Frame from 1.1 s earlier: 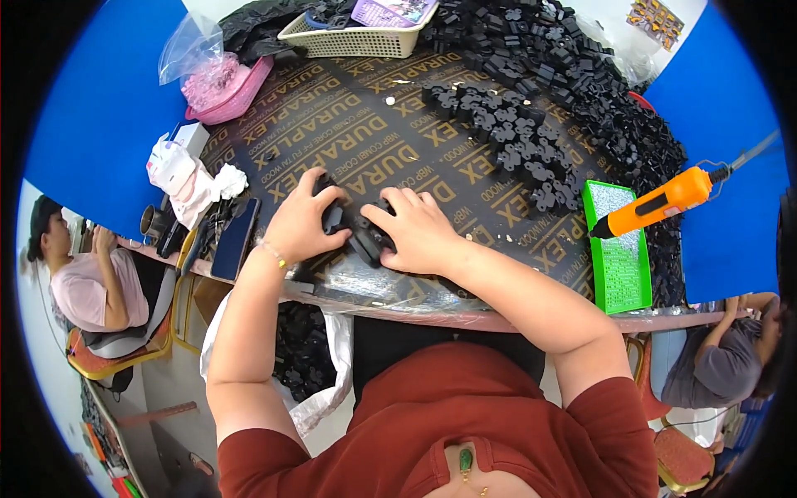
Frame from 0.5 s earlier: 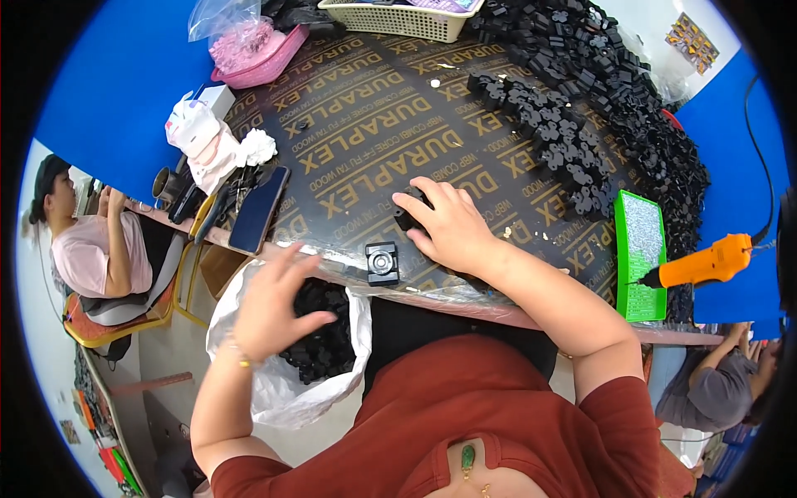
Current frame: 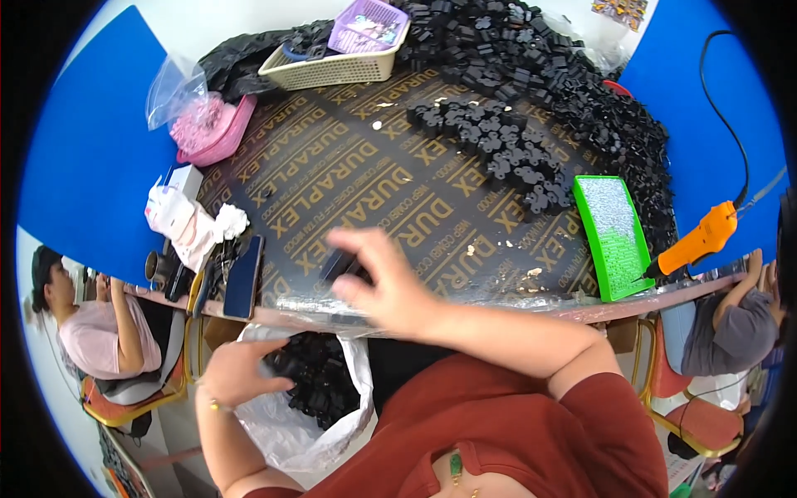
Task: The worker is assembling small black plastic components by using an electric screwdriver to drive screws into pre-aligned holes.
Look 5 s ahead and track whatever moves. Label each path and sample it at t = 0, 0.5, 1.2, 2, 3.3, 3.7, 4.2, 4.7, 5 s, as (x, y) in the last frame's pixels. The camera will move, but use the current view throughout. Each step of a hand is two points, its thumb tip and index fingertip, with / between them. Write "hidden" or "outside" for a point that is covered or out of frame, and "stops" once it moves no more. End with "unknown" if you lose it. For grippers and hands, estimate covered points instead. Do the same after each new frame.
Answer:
orange electric screwdriver: (697, 240) (697, 240) (661, 197) (687, 205) (660, 147) stops
batch of black plastic components: (544, 187) (544, 187) (526, 176) (497, 211) (500, 198) stops
small black plastic piece: hidden hidden hidden (569, 204) (559, 152) (534, 151) hidden hidden hidden
left hand: (284, 379)/(281, 339) (328, 282)/(322, 238) (571, 196)/(568, 160) (528, 244)/(537, 204) (444, 149)/(457, 148) (438, 152)/(450, 149) (441, 152)/(455, 151) (435, 152)/(447, 149) (456, 157)/(462, 151)
right hand: (343, 287)/(336, 239) (515, 272)/(529, 230) (633, 221)/(644, 164) (668, 198)/(668, 191) (559, 157)/(564, 146) (533, 161)/(537, 153) (514, 113)/(515, 109) (426, 30)/(422, 26) (497, 50)/(497, 30)

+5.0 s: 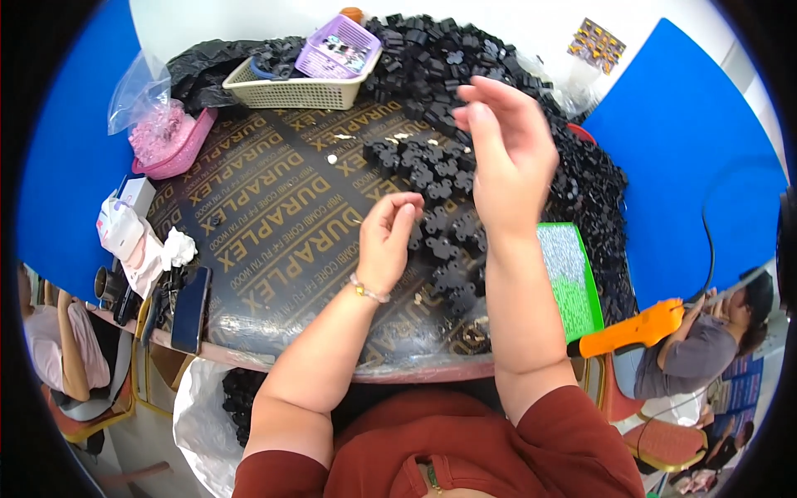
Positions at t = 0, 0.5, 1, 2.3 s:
orange electric screwdriver: (631, 331) (632, 274) (637, 289) (642, 299)
black plastic component with holes: (462, 299) (465, 301) (479, 323) (484, 317)
left hand: (411, 207)/(418, 200) (471, 315)/(471, 282) (463, 338)/(493, 312) (477, 333)/(481, 303)
right hand: (473, 105)/(477, 82) (647, 301)/(650, 258) (621, 294)/(630, 271) (625, 283)/(632, 271)

